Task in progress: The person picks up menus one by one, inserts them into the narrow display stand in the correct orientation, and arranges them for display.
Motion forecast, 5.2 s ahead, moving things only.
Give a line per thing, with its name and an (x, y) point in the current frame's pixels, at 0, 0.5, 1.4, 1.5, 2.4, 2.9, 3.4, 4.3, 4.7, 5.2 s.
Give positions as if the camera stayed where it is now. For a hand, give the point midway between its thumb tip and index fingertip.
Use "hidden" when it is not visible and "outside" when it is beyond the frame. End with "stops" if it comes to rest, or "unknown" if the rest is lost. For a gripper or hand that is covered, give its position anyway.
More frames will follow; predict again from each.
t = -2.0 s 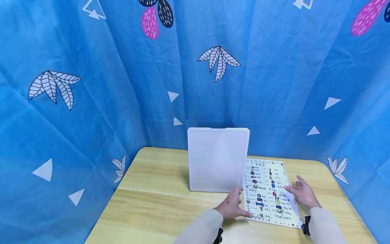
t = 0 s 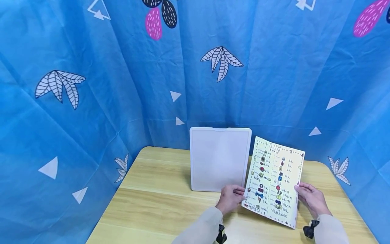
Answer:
hand-drawn food menu sheet: (272, 182) (272, 176) (274, 171) (275, 169) (278, 161) (278, 158) (277, 156) (275, 151) (273, 149) (271, 145)
left hand: (244, 197) (241, 193) (238, 187) (238, 186) (236, 178) (235, 175) (234, 173) (230, 168) (227, 164) (224, 160)
right hand: (293, 186) (294, 179) (305, 159) (308, 154) unknown

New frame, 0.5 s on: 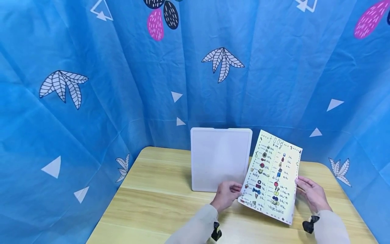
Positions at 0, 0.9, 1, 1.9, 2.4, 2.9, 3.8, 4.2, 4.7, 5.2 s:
hand-drawn food menu sheet: (272, 177) (274, 171) (275, 170) (278, 161) (278, 158) (277, 156) (275, 151) (273, 149) (271, 145) (269, 141)
left hand: (241, 193) (238, 188) (238, 186) (236, 179) (235, 175) (234, 173) (230, 168) (228, 164) (225, 160) (222, 155)
right hand: (294, 179) (305, 159) (309, 155) unknown

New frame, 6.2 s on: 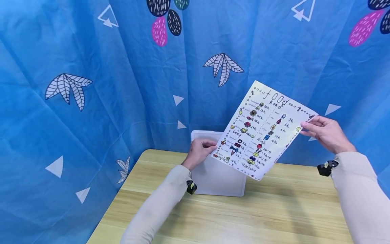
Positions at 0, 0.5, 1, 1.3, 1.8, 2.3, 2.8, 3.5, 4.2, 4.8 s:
hand-drawn food menu sheet: (261, 134) (258, 130) (255, 124) (253, 120) (246, 116) (239, 114) (234, 111) (232, 109) (230, 103) (230, 102)
left hand: (215, 147) (213, 143) (209, 138) (207, 135) (201, 134) (197, 132) (194, 129) (196, 121) (195, 118) (195, 117)
right hand: (301, 126) (299, 122) (294, 115) (292, 111) (284, 105) (279, 102) (274, 98) (273, 95) (255, 115) (250, 131)

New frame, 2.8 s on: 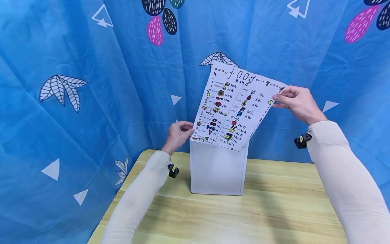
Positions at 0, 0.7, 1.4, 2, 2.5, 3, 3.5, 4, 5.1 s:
hand-drawn food menu sheet: (231, 110) (229, 108) (227, 102) (227, 101) (228, 101) (226, 98) (225, 93) stops
left hand: (192, 128) (193, 121) (192, 118) (192, 117) (192, 116) (191, 113) (189, 108) (188, 105) (187, 105)
right hand: (271, 96) (270, 93) (253, 114) (247, 130) (247, 131) (246, 128) (243, 124) stops

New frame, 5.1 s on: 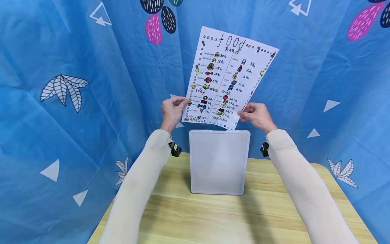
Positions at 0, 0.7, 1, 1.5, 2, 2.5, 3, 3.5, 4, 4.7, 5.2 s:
hand-drawn food menu sheet: (221, 84) (221, 85) (223, 86) (223, 88) (223, 88) (227, 89) (224, 89) (224, 89) (222, 91) (219, 92) (216, 95)
left hand: (185, 100) (187, 102) (188, 104) (190, 107) (190, 107) (192, 106) (191, 107) (191, 107) (190, 110) (190, 115) (189, 117)
right hand: (238, 113) (240, 115) (242, 115) stops

